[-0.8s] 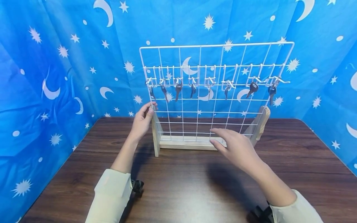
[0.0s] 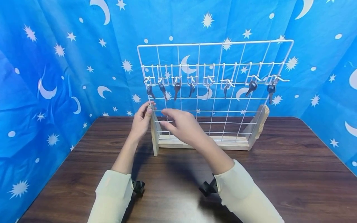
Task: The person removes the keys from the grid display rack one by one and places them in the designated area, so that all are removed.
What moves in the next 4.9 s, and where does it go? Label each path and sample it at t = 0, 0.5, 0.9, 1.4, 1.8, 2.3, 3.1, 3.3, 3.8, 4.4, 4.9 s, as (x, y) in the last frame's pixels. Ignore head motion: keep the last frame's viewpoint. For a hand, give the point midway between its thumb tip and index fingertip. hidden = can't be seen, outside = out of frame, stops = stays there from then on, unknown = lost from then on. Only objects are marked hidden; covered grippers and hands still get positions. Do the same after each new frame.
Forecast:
silver key with ring: (151, 92) (151, 92) (148, 91) (148, 94) (149, 94) (148, 94) (160, 117) (164, 122) (168, 132) (167, 147) (162, 157)
right hand: (164, 116) (149, 93) (150, 90) (151, 92) (152, 92) (152, 92) (163, 114) (167, 120) (172, 130) (170, 144) (166, 155)

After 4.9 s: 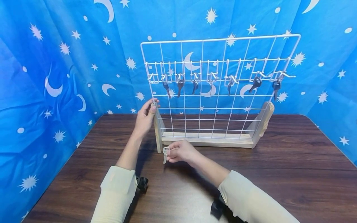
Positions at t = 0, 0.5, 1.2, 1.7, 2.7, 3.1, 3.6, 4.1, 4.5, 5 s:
silver key with ring: (166, 154) (170, 159) stops
right hand: (169, 153) (172, 158) (175, 160) (175, 160) (173, 125) (173, 100) (168, 88) (165, 90) (166, 93) (168, 91)

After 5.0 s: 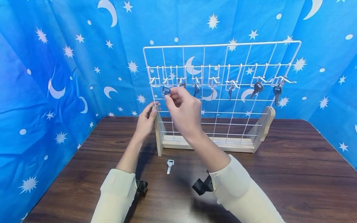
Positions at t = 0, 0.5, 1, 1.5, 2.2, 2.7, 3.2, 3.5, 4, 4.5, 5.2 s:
silver key with ring: (167, 92) (171, 94) (177, 108) (181, 120) (182, 137) (182, 149) (179, 158) (179, 161) (178, 165) stops
right hand: (170, 95) (173, 96) (178, 110) (182, 121) (186, 137) (184, 150) (183, 158) (183, 162) (182, 165) (184, 165) (184, 157)

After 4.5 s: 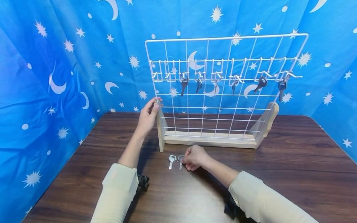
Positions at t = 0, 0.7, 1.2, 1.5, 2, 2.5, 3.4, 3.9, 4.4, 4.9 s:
large silver key with ring: (184, 85) (184, 85) (184, 85) (184, 85) (185, 85) (183, 88) (185, 93) (186, 95) (192, 115) (197, 139)
right hand: (185, 161) (186, 153) (189, 119) (189, 103) (186, 90) (186, 87) (186, 95) (188, 96) (195, 116) (200, 140)

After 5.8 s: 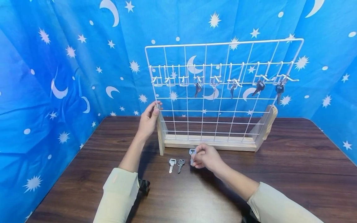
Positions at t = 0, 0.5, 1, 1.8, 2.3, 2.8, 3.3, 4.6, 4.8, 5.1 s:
large silver key with ring: (192, 155) (191, 161) stops
silver key with ring: (198, 89) (198, 89) (198, 89) (198, 89) (198, 89) (198, 89) (198, 91) (205, 91) (207, 90) (209, 98)
right hand: (195, 155) (194, 161) (194, 163) (194, 161) (199, 123) (199, 92) (200, 90) (209, 91) (211, 90) (213, 95)

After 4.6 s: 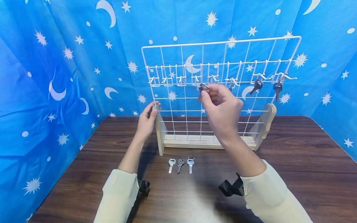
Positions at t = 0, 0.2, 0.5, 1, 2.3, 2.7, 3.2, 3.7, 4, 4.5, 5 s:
silver key with ring: (202, 90) (204, 90) (206, 98) (208, 112) (207, 135) (205, 143) (203, 150) (201, 159) (200, 163) stops
right hand: (206, 90) (208, 89) (210, 94) (213, 111) (209, 132) (208, 141) (204, 148) (203, 157) stops

